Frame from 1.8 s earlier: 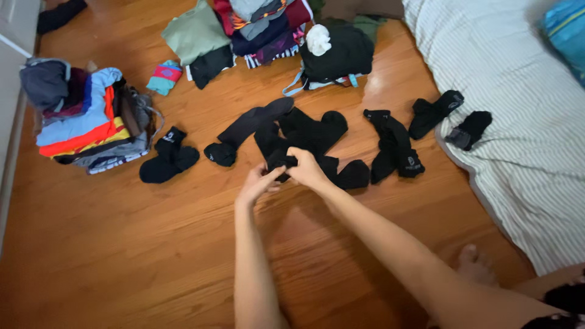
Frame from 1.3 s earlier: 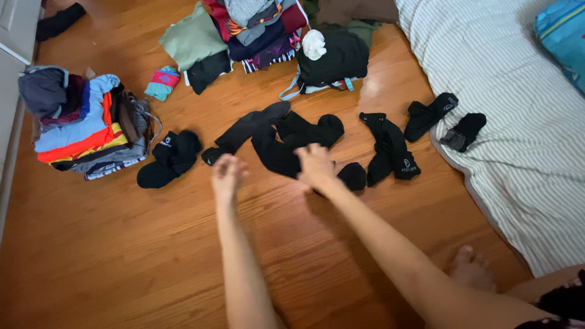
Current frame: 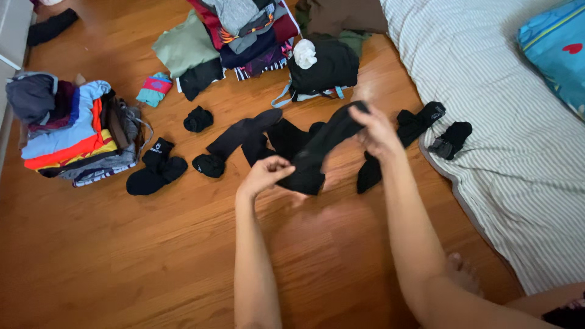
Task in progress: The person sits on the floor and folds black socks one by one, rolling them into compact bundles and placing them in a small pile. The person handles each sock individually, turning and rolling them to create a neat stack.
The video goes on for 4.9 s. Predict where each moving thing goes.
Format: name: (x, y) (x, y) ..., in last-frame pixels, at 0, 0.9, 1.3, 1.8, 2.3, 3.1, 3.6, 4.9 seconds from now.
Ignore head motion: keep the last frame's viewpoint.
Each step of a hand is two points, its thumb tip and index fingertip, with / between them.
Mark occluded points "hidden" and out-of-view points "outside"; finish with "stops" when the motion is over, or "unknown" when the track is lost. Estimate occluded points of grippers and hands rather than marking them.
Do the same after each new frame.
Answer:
long dark grey sock: (242, 132) (242, 132) (242, 132) (242, 132) (254, 114) (240, 142) (225, 173) (256, 194)
dark grey sock: (327, 139) (304, 167) (330, 171) (347, 170) (347, 174) (314, 149) (303, 156) (275, 180)
left hand: (289, 168)/(287, 167) (286, 153)/(289, 150) (274, 138)/(260, 132) (277, 138)/(272, 138) (240, 142)/(238, 141) (248, 143)/(244, 125) (241, 132)/(231, 135) (261, 157)/(267, 142)
right hand: (352, 109)/(350, 106) (305, 177)/(296, 148) (313, 164)/(312, 152) (291, 184)/(285, 168) (341, 157)/(344, 148) (321, 140)/(310, 118) (312, 140)/(302, 131) (275, 161)/(272, 145)

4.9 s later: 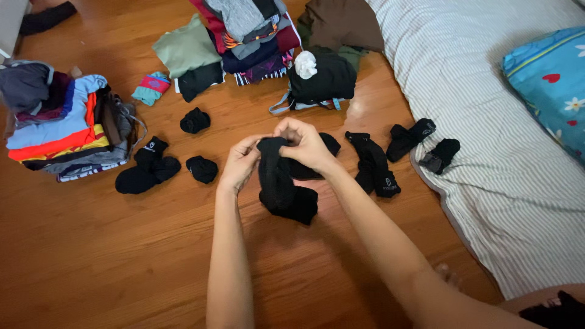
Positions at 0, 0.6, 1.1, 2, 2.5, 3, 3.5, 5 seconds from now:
long dark grey sock: (271, 172) (274, 178) (276, 172) (277, 178) (266, 182) (255, 182) (288, 166) (258, 165)
dark grey sock: (276, 174) (278, 179) (279, 174) (280, 179) (269, 184) (258, 184) (291, 169) (260, 167)
left hand: (263, 152)/(270, 138) (269, 158)/(268, 150) (268, 159)/(272, 143) (268, 165)/(269, 155) (260, 157)/(257, 152) (234, 154)/(231, 148) (289, 161)/(276, 139) (250, 152)/(247, 154)
right hand: (278, 154)/(277, 139) (280, 146)/(282, 138) (286, 158)/(284, 146) (284, 167)/(280, 156) (269, 168)/(266, 155) (266, 176)/(270, 164) (289, 137)/(306, 140) (266, 175)/(271, 162)

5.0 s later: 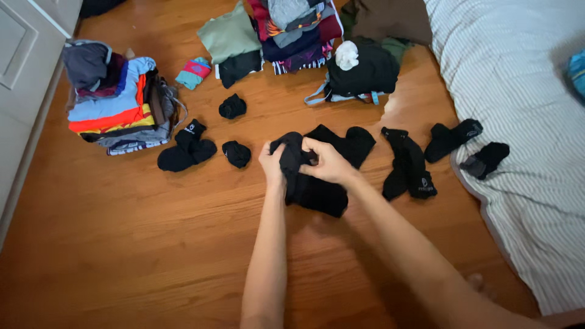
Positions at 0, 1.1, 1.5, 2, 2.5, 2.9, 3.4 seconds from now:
long dark grey sock: (291, 160) (290, 150) (234, 135) (223, 119) stops
dark grey sock: (292, 162) (292, 151) (234, 135) (223, 119) stops
black sock: (321, 196) (321, 196) (321, 196) (305, 169) (316, 162) (371, 130) (400, 150)
black sock: (343, 146) (343, 146) (343, 146) (343, 146) (343, 146) (332, 132) (354, 135)
left hand: (283, 145)/(280, 148) (283, 156)/(278, 158) (234, 145)/(230, 143) (299, 165)/(296, 168) (296, 136)/(300, 141) (317, 147)/(309, 135) (313, 146)/(310, 140)
right hand: (298, 170)/(304, 158) (290, 172)/(300, 170) (301, 190)/(305, 167) (311, 172)/(314, 162) (320, 173)/(318, 162) (332, 161)/(326, 152) (346, 167)/(342, 162)

